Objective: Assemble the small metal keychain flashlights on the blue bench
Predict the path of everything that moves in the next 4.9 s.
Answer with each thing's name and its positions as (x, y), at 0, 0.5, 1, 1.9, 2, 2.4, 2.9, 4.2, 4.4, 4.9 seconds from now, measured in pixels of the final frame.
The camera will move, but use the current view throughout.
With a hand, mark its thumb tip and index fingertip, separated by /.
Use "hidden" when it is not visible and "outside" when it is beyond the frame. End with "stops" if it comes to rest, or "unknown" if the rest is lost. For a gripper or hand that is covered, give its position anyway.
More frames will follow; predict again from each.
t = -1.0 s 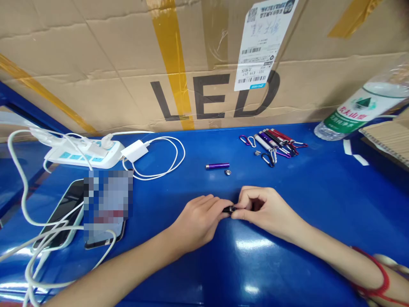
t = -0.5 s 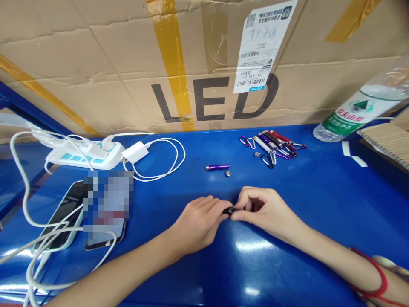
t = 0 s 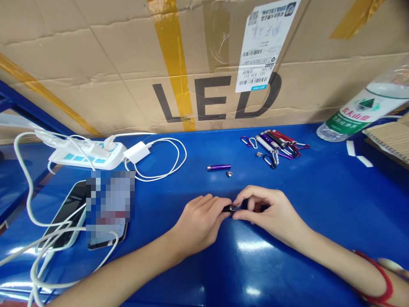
black flashlight body: (228, 208) (222, 201) (218, 200) (221, 204) (221, 207) (224, 215) (229, 213) (227, 212) (226, 208) (222, 205)
silver button battery: (233, 208) (243, 212) stops
silver button battery: hidden hidden (344, 193) (329, 187) (319, 188) (287, 191) (274, 200) hidden hidden hidden
left hand: (227, 211)/(231, 205) (224, 205)/(230, 200) (223, 204)/(226, 197) (226, 208)/(228, 201) (227, 211)/(228, 205) (231, 218)/(229, 216) (233, 217)/(237, 214) (233, 217)/(236, 211) (231, 213)/(233, 208) (230, 209)/(229, 206)
right hand: (232, 212)/(235, 205) (245, 190)/(237, 177) (244, 194)/(244, 179) (337, 184)/(319, 181) (334, 185)/(319, 182) (292, 186)/(284, 177) (258, 189)/(255, 187) (242, 226)/(233, 216) (251, 205)/(240, 198) (257, 193)/(252, 191)

